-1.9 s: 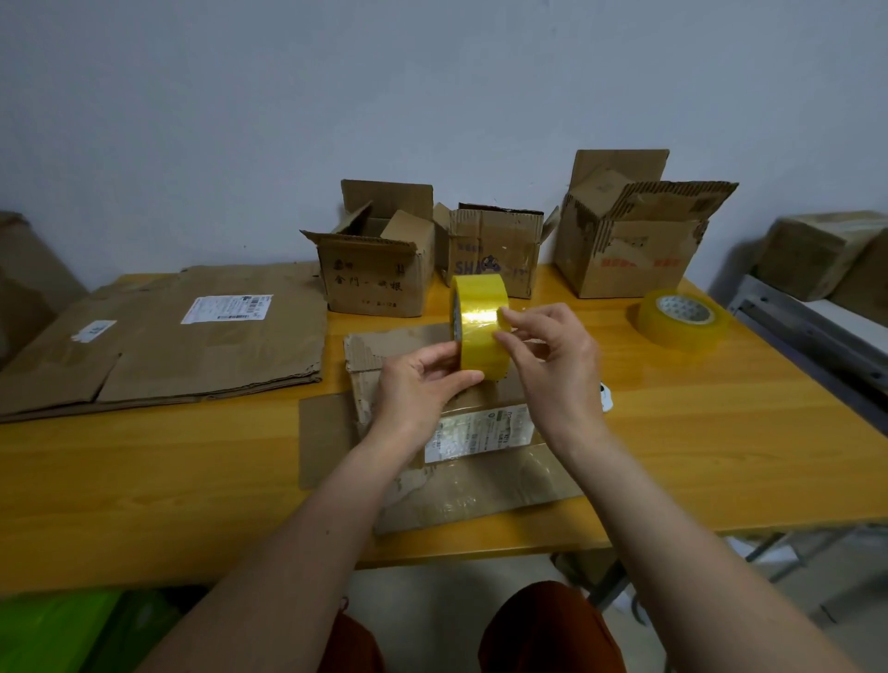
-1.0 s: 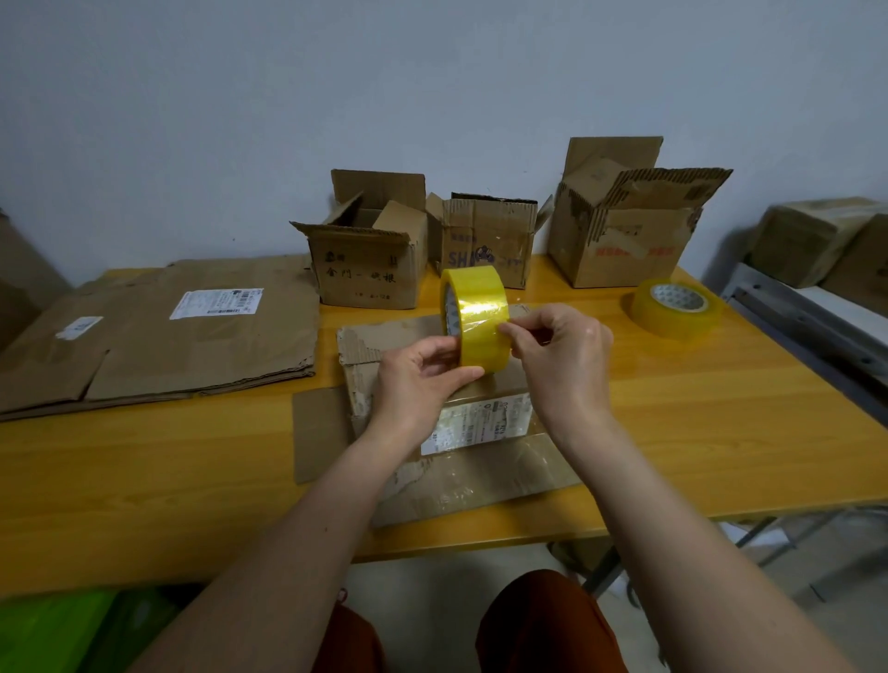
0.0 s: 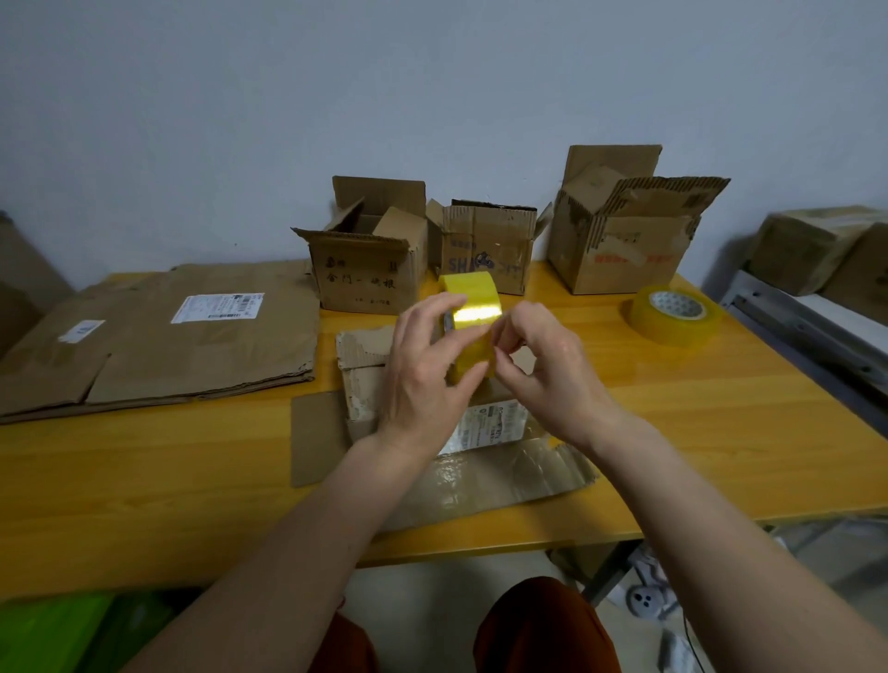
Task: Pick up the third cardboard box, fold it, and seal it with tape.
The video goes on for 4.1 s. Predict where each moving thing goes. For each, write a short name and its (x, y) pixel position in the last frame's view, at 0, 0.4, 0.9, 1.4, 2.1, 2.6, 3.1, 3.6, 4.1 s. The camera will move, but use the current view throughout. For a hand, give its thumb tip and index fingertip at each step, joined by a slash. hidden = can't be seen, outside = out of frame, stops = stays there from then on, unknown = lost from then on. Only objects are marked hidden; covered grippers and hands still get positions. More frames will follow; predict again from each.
yellow packing tape roll: (472, 322) (457, 324) (426, 297) (428, 319) (409, 321) (414, 318) (492, 314) (553, 313) (545, 315)
left hand: (485, 359)/(476, 309) (439, 282)/(431, 287) (355, 326)/(359, 323) (320, 365)/(322, 364) (337, 392)/(302, 399) (401, 385)/(363, 340) (415, 378)/(389, 333) (457, 389)/(401, 336) (493, 384)/(453, 336)
right hand: (496, 350)/(500, 353) (441, 400)/(495, 302) (441, 293)/(472, 244) (464, 321)/(464, 262) (435, 313)/(435, 272) (442, 316)/(454, 279) (507, 318)/(522, 300) (586, 307)/(595, 276) (565, 320)/(571, 314)

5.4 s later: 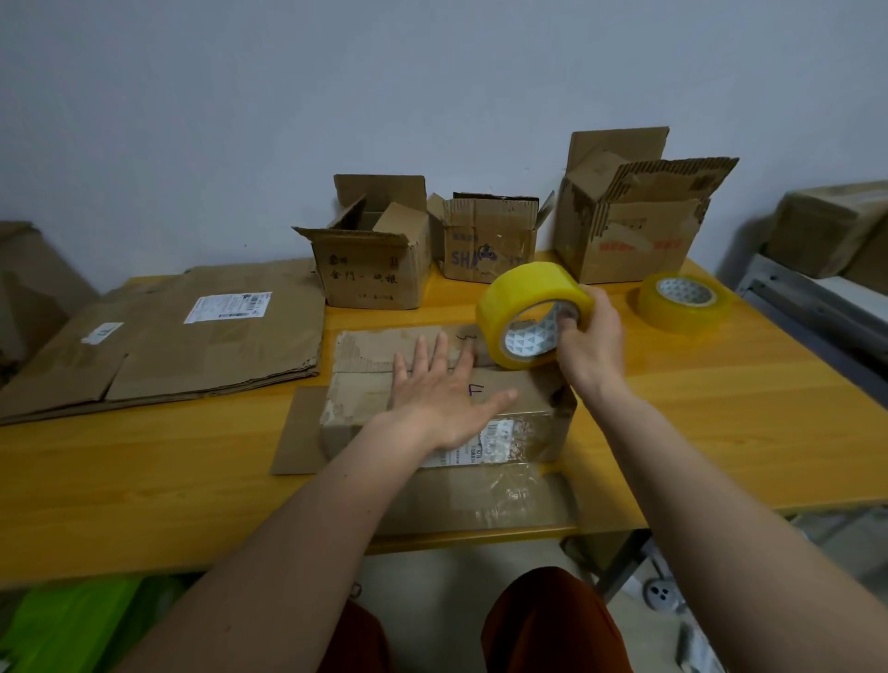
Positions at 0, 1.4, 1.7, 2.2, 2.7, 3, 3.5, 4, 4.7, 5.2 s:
yellow packing tape roll: (533, 315) (635, 365) (614, 397) (562, 451) (535, 458) (529, 449) stops
cardboard box marked 4: (450, 400) (453, 384) (464, 353) (501, 331) (505, 329) (503, 322) stops
small white box cutter: (601, 390) (601, 390) (601, 390) (601, 390) (601, 390) (609, 419) (619, 377) (531, 362) (599, 418) hidden
left hand: (513, 390)/(469, 338) (575, 424)/(536, 335) (523, 411)/(554, 347) (495, 371)/(528, 333) (459, 366)/(445, 308) (520, 379)/(492, 375) (522, 389)/(493, 376) (501, 392)/(494, 374) (500, 394)/(492, 376) (504, 394)/(493, 382)
right hand: (562, 310)/(564, 288) (660, 384)/(669, 356) (629, 413)/(611, 392) (569, 404)/(549, 426) (525, 401)/(524, 433) (601, 384)/(601, 409) (609, 381)/(614, 379) (533, 367)/(526, 354) (600, 424)/(606, 414) (515, 365)/(516, 319)

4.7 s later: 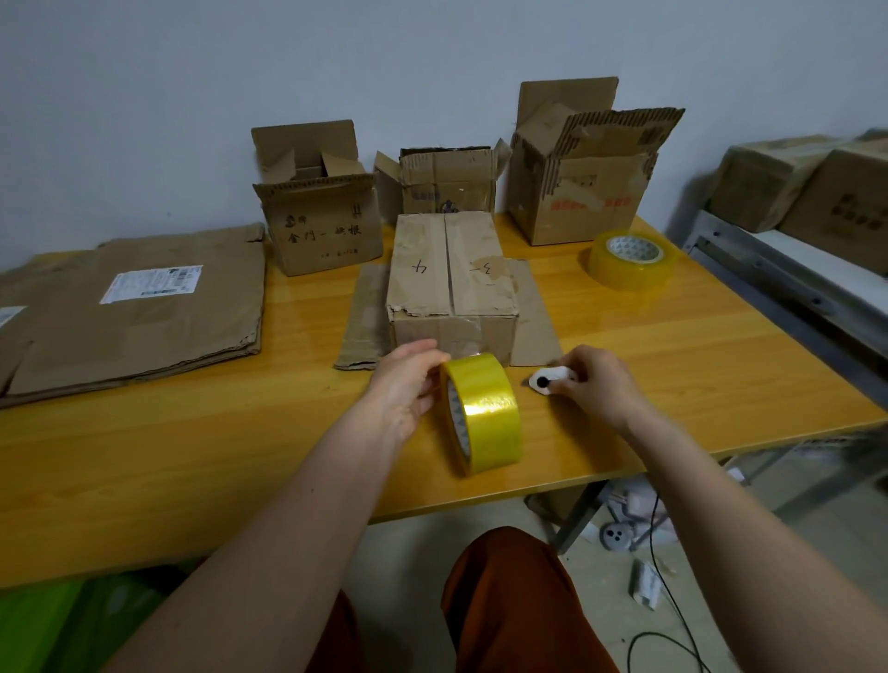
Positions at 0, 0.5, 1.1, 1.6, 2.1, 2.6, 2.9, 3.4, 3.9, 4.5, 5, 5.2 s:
yellow packing tape roll: (480, 412) (483, 415) (454, 404) (438, 400) (445, 401) (449, 399) (452, 399) (591, 358) (658, 363) stops
cardboard box marked 4: (451, 287) (451, 287) (451, 287) (451, 287) (451, 287) (451, 287) (451, 287) (451, 287) (436, 291) (400, 334) (399, 337) (406, 342)
small white box cutter: (551, 379) hidden hidden (565, 375) (565, 375) (565, 375) (565, 375) (565, 375) (557, 376) (581, 348) stops
left hand: (450, 361)/(442, 343) (454, 360)/(443, 349) (443, 341)/(440, 317) (417, 328)/(420, 330) (430, 352)/(433, 317) (433, 345)/(431, 334) (438, 346)/(436, 337) (524, 322)/(519, 269) (460, 372)/(454, 295) (432, 426)/(401, 365) (408, 434)/(408, 374) (398, 436)/(415, 380)
right hand: (551, 385)/(558, 374) (465, 330)/(465, 282) (460, 331)/(471, 345) (449, 324)/(447, 347) (451, 324)/(454, 348) (472, 319)/(472, 300) (445, 342)/(444, 349) (570, 365)/(596, 308) (567, 380)/(544, 363) (417, 371)/(393, 357) (411, 337)/(402, 302) (430, 362)/(408, 333)

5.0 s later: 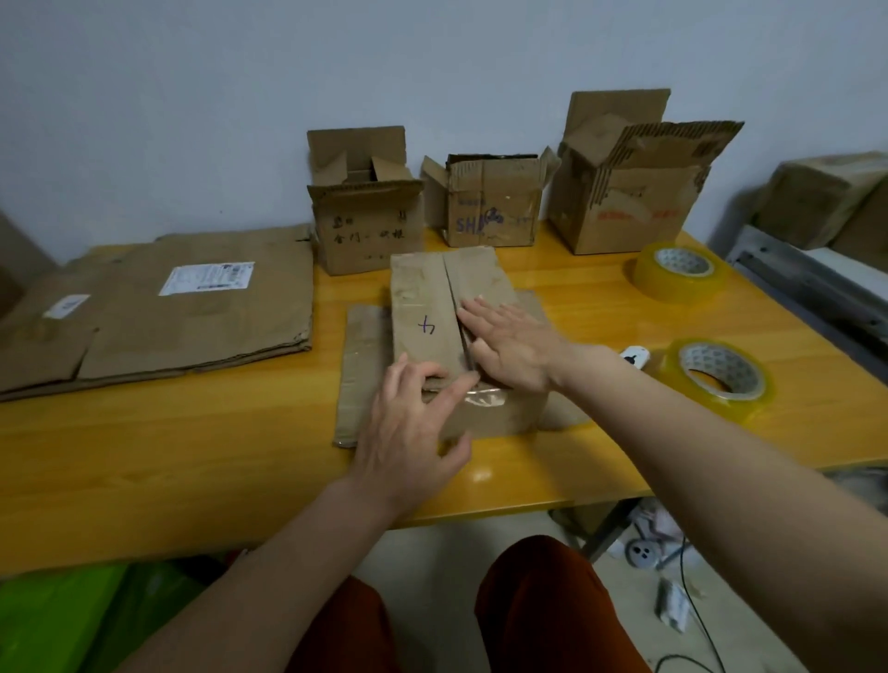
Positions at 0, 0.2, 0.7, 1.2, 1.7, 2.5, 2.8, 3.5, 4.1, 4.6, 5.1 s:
yellow packing tape roll: (716, 380) (716, 380) (716, 380) (716, 380) (716, 380) (716, 380) (712, 376) (629, 347) (594, 321) (611, 347) (611, 353)
cardboard box marked 4: (458, 340) (467, 345) (473, 345) (473, 353) (476, 338) (482, 340) (475, 320) stops
left hand: (466, 436)/(467, 377) (457, 437)/(476, 383) (455, 452)/(479, 391) (484, 418)/(466, 387) (498, 414)/(442, 328) (518, 415)/(525, 344) (521, 407)/(522, 332) (575, 366)/(583, 337) (510, 337)/(515, 336) (453, 351)/(453, 364) (398, 349)/(401, 362)
right hand: (469, 340)/(458, 305) (492, 365)/(467, 336) (449, 292)/(450, 264) (429, 258)/(457, 267) (446, 366)/(451, 310) (552, 366)/(547, 329) (678, 395)/(706, 361) (612, 396)/(616, 357) (618, 338)/(651, 283) (639, 356)/(639, 330) (641, 354)/(653, 314)

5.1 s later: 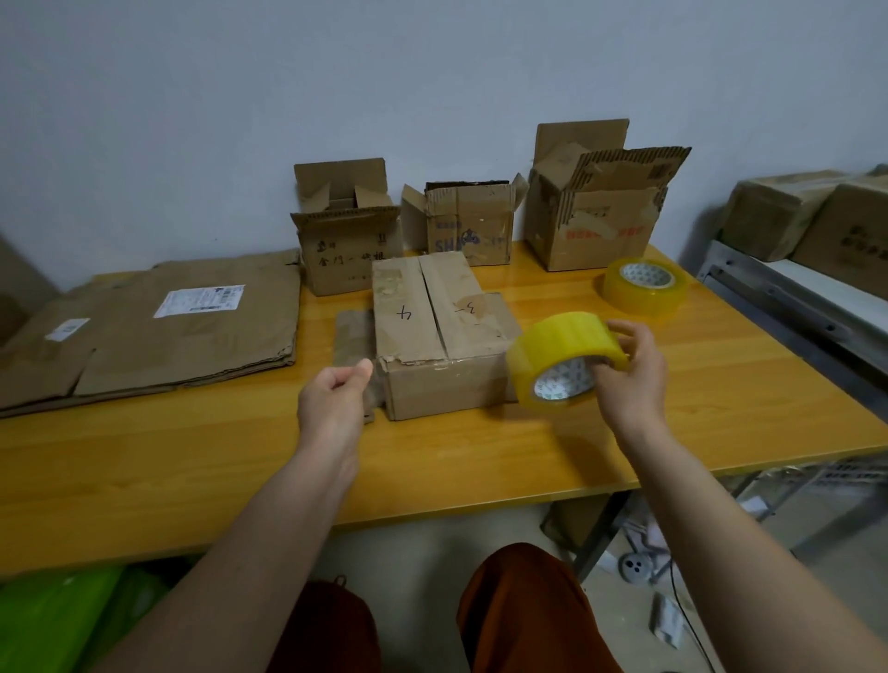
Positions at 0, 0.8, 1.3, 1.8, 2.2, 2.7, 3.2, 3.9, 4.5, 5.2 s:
yellow packing tape roll: (569, 359) (569, 338) (562, 340) (555, 347) (523, 365) (533, 407) (498, 409) (454, 401) (454, 401) (444, 409)
cardboard box marked 4: (440, 333) (440, 333) (440, 333) (433, 327) (404, 331) (428, 328) (459, 314) (472, 312) (465, 305) (464, 307)
small white box cutter: (596, 365) (596, 365) (596, 365) (596, 365) (596, 365) (596, 365) (596, 365) (581, 375) (481, 350) (442, 296)
left hand: (366, 359)/(369, 370) (361, 347)/(367, 359) (361, 351)/(367, 363) (365, 366)/(360, 388) (410, 363)/(420, 334) (463, 379)/(472, 355) (477, 346)/(468, 314) (429, 344)/(439, 310) (431, 353)/(416, 308) (433, 357)/(422, 344)
right hand: (593, 359)/(602, 321) (605, 333)/(602, 291) (593, 330)/(592, 293) (583, 342)/(581, 308) (547, 361)/(545, 325) (554, 401)/(517, 341) (493, 401)/(502, 341) (587, 380)/(586, 369) (473, 359)/(469, 365) (442, 304)/(453, 309)

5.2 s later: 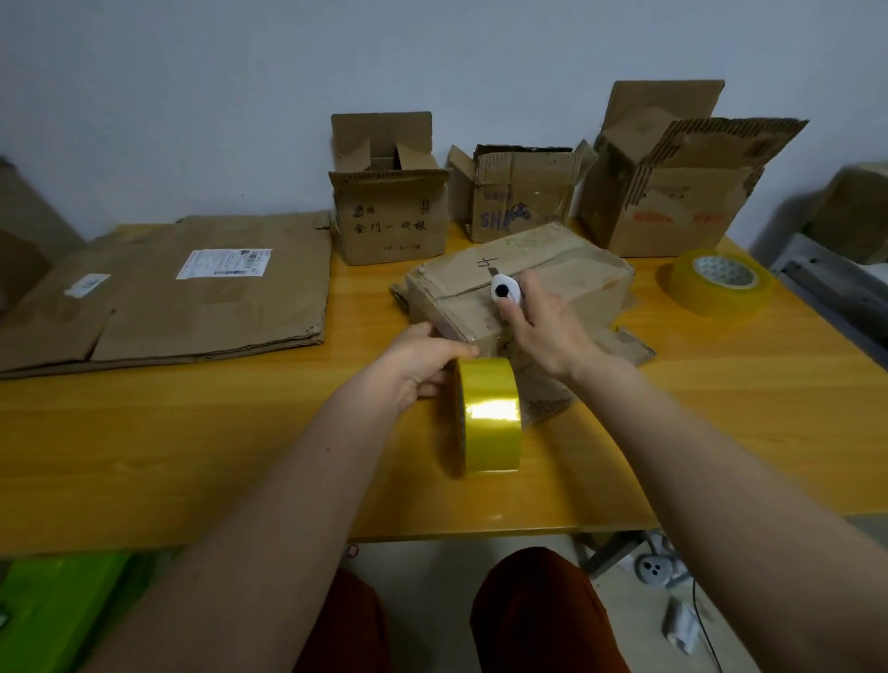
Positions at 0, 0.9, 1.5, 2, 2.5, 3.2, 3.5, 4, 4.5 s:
yellow packing tape roll: (488, 413) (478, 438) (481, 431) (486, 429) (485, 427) (477, 423) (482, 421) (479, 425) (449, 429)
cardboard box marked 4: (520, 298) (555, 311) (553, 309) (553, 309) (553, 309) (553, 309) (559, 304) (557, 302) (549, 308)
small white box cutter: (505, 290) (466, 273) (493, 283) (495, 331) (556, 380) (660, 412) stops
left hand: (481, 355)/(468, 337) (508, 385)/(464, 381) (494, 362)/(491, 363) (487, 366)/(480, 356) (485, 368)/(481, 357) (492, 364)/(484, 367) (492, 361)/(492, 364) (457, 359)/(456, 353) (433, 364)/(429, 350)
right hand: (497, 294)/(508, 301) (470, 279)/(480, 286) (487, 287)/(484, 281) (509, 324)/(496, 317) (560, 383)/(561, 387) (637, 352)/(640, 334) (503, 347)/(467, 298) (500, 323)/(477, 272) (439, 336)/(440, 356)

